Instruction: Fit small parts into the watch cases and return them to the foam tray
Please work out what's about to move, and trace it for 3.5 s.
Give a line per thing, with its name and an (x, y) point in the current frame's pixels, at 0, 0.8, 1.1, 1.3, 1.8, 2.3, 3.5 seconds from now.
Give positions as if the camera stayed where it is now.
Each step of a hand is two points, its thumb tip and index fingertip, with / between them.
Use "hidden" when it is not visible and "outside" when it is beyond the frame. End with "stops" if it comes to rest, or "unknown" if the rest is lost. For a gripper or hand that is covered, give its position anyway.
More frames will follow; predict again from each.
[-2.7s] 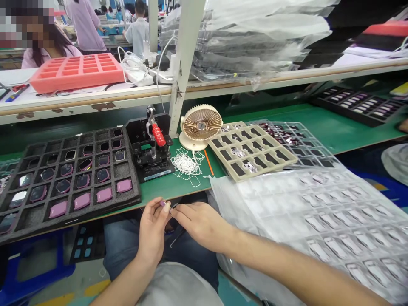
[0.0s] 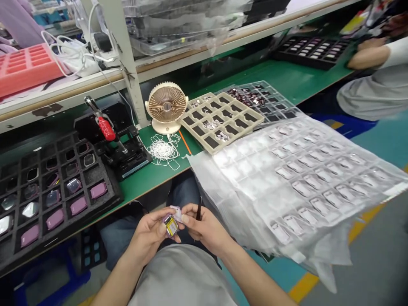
black tweezers: (199, 210) (181, 236) (173, 239) (177, 220) (171, 220) (159, 189) (114, 143)
purple watch case: (170, 226) (156, 214) (155, 211) (155, 209) (155, 211) (153, 204) (141, 170)
purple watch back cover: (177, 213) (157, 212) (156, 208) (155, 207) (156, 209) (153, 203) (141, 170)
red toggle press handle: (106, 128) (106, 128) (106, 128) (106, 128) (106, 128) (106, 128) (111, 135)
left hand: (168, 226)/(175, 212) (159, 220)/(156, 202) (153, 214)/(154, 198) (149, 207)/(150, 198) (149, 208)/(152, 202) (152, 205)/(152, 193) (138, 176)/(143, 167)
right hand: (182, 215)/(180, 215) (166, 221)/(159, 214) (167, 217)/(157, 211) (160, 214)/(160, 203) (156, 216)/(163, 221) (156, 200)/(163, 212) (108, 140)/(90, 132)

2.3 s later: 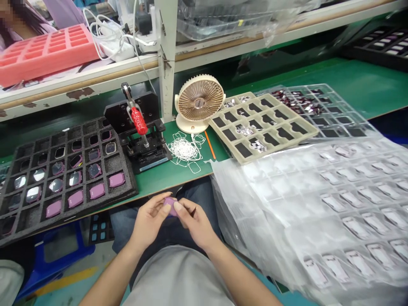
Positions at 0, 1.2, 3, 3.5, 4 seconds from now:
black tweezers: (178, 192) (143, 137) hidden (6, 238) (167, 119)
purple watch case: (170, 207) (159, 167) hidden hidden hidden
purple watch case: hidden hidden (12, 228) outside outside
purple watch back cover: (170, 205) (159, 167) hidden hidden hidden
left hand: (169, 207)/(169, 194) (155, 172)/(162, 163) unknown
right hand: (174, 203)/(180, 217) (137, 133)/(121, 122) (22, 228)/(29, 219) (9, 231)/(25, 222) (145, 113)/(144, 119)

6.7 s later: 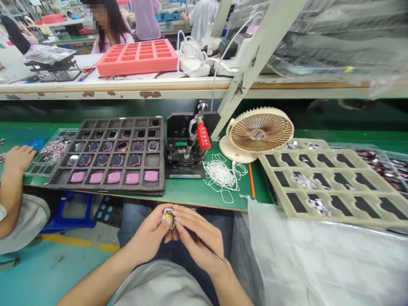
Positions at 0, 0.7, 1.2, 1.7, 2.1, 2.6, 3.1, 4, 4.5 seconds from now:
black tweezers: (204, 243) (204, 246) (245, 192) (260, 219) (375, 224) (333, 198) (329, 200) (346, 197) (209, 257)
purple watch case: (168, 218) (172, 220) (178, 216) (181, 216) (192, 233) (188, 236) (188, 234) (186, 221) (193, 222)
left hand: (173, 213)/(179, 211) (173, 214)/(181, 210) (176, 213)/(182, 205) (178, 210)/(181, 206) (190, 223)/(194, 221) (189, 227)/(191, 223) (190, 226)/(192, 221) (182, 213)/(187, 207) (190, 220)/(187, 211)
right hand: (180, 226)/(173, 221) (182, 228)/(179, 223) (238, 182)/(236, 179) (254, 203)/(237, 203) (349, 219)/(350, 230) (330, 204)/(326, 197) (330, 203)/(325, 200) (323, 195)/(329, 196) (202, 237)/(198, 233)

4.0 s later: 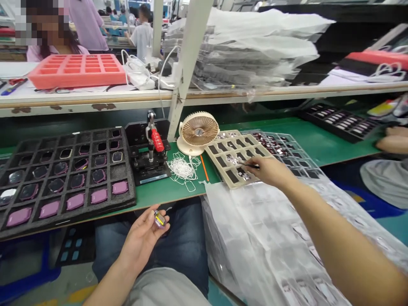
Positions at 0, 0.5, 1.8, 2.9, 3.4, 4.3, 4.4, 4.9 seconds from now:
black tweezers: (251, 165) (180, 240) (319, 238) (202, 231) (194, 257) (177, 246) (181, 249) (185, 214)
purple watch case: (159, 219) (164, 217) (192, 238) (176, 240) (170, 229) (168, 227) (168, 228) (171, 217)
purple watch back cover: hidden hidden hidden (181, 229) (172, 228) (169, 225) (169, 227) (171, 217)
left hand: (155, 212)/(158, 206) (161, 215)/(158, 209) (189, 234)/(187, 224) (172, 241)/(176, 229) (169, 241)/(166, 219) (162, 225)/(161, 216) (163, 226)/(162, 217) (164, 222)/(171, 209)
right hand: (242, 167)/(245, 167) (173, 226)/(169, 224) (305, 236)/(299, 232) (184, 234)/(182, 236) (175, 240)/(172, 232) (168, 234)/(167, 229) (167, 236)/(166, 235) (171, 208)/(176, 222)

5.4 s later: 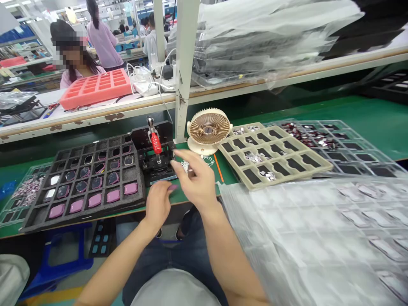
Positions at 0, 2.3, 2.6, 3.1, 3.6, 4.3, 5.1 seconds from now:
black tweezers: (190, 169) (139, 147) (139, 93) (161, 140) (184, 191) (169, 204) (160, 210)
purple watch case: (172, 188) hidden (156, 169) hidden hidden hidden hidden
purple watch case: (113, 178) (113, 178) (113, 178) (111, 178) (114, 180) (126, 197) (143, 205)
purple watch back cover: (172, 188) hidden (156, 168) hidden hidden hidden hidden
red toggle press handle: (156, 143) (156, 143) (148, 96) (151, 143) (156, 144) stops
left hand: (168, 190)/(174, 186) (166, 177)/(163, 166) (166, 190)/(166, 178) (116, 180)/(115, 173) (113, 179)/(113, 176) (120, 199)/(125, 185) (143, 204)/(144, 194)
right hand: (175, 165)/(170, 158) (137, 144)/(133, 145) (134, 97)/(140, 94) (154, 158)/(147, 150) (187, 175)/(179, 181) (158, 197)/(154, 206) (147, 210)/(150, 208)

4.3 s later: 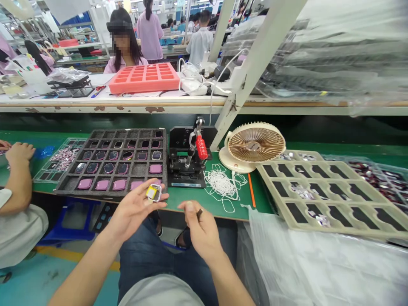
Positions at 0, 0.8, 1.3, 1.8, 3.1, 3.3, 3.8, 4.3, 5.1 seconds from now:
black tweezers: (199, 214) (184, 216) (198, 217) (212, 219) (203, 236) (207, 244) (204, 252) (206, 260) (243, 199)
purple watch case: (154, 192) (166, 205) (157, 208) (162, 216) (174, 223) (173, 223) (171, 224) (173, 225) (186, 226)
left hand: (151, 194)/(156, 180) (171, 206)/(170, 194) (156, 203)/(162, 196) (166, 213)/(170, 205) (174, 217)/(179, 212) (178, 223)/(180, 212) (178, 224)/(179, 213) (178, 224)/(180, 212) (191, 225)/(191, 220)
right hand: (189, 203)/(180, 210) (172, 213)/(174, 210) unknown

